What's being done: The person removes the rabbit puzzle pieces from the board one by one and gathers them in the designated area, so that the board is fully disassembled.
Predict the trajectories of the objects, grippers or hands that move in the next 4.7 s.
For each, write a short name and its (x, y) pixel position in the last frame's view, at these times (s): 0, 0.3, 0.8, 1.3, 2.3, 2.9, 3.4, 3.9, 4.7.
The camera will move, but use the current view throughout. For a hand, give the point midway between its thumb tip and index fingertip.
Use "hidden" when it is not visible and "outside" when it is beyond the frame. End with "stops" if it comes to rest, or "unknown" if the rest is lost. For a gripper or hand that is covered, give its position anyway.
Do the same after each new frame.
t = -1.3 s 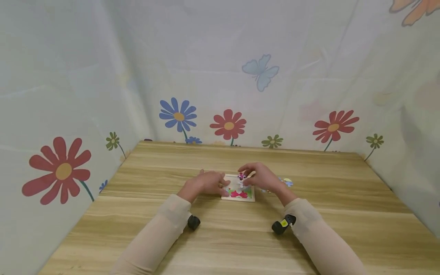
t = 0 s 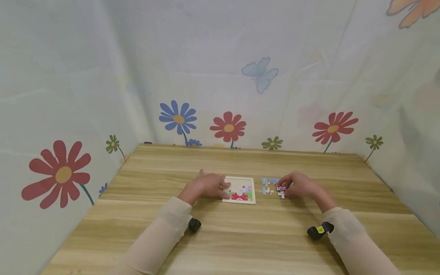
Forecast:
pale blue and white puzzle piece: (247, 189) (247, 189) (247, 189) (247, 189) (246, 189) (245, 189) (250, 183) (281, 181) (291, 193)
right hand: (275, 189) (272, 189) (271, 190) (271, 188) (240, 188) (239, 189) (245, 181) (275, 176) (285, 191)

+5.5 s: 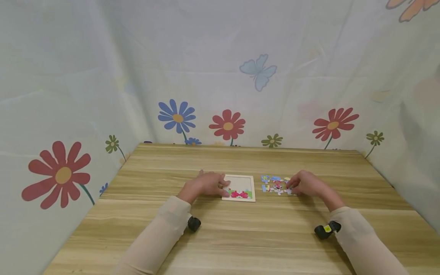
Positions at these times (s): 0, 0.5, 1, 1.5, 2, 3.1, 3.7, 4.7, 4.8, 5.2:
green corner puzzle piece: (228, 193) (228, 193) (228, 193) (228, 193) (228, 192) (228, 191) (227, 190) (242, 184) (248, 186) (263, 193)
right hand: (283, 189) (272, 180) (236, 187) (226, 193) (225, 191) (226, 189) (225, 188) (237, 182) (243, 182) (258, 189)

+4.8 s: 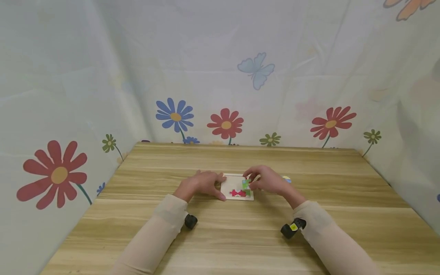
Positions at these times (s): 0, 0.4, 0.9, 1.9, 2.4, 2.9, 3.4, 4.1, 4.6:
green corner puzzle piece: (246, 185) (262, 191) (265, 196) stops
right hand: (241, 181) (256, 188) (262, 195) (262, 196) (250, 191) (233, 189) stops

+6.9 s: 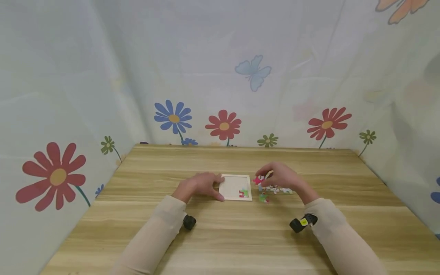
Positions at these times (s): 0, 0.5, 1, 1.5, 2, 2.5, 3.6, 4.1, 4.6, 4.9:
red and white puzzle piece: (259, 180) (276, 189) (275, 195) stops
red and green corner puzzle piece: (243, 193) (243, 193) (243, 193) (243, 193) (243, 193) (243, 193) (243, 192) (242, 193) (242, 186) (256, 181)
right hand: (253, 179) (271, 187) (270, 195) (269, 196) (269, 196) (259, 185) (236, 194) (234, 193) (235, 184) (249, 178)

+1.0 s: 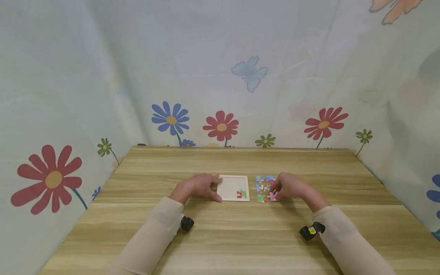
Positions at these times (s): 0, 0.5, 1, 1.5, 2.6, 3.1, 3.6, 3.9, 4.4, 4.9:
red and green corner puzzle piece: (241, 194) (241, 194) (241, 194) (241, 194) (241, 192) (240, 194) (239, 187) (254, 182) (282, 190) (288, 197)
right hand: (268, 195) (267, 196) (267, 197) (256, 185) (234, 195) (231, 194) (233, 184) (247, 179) (274, 187) (280, 195)

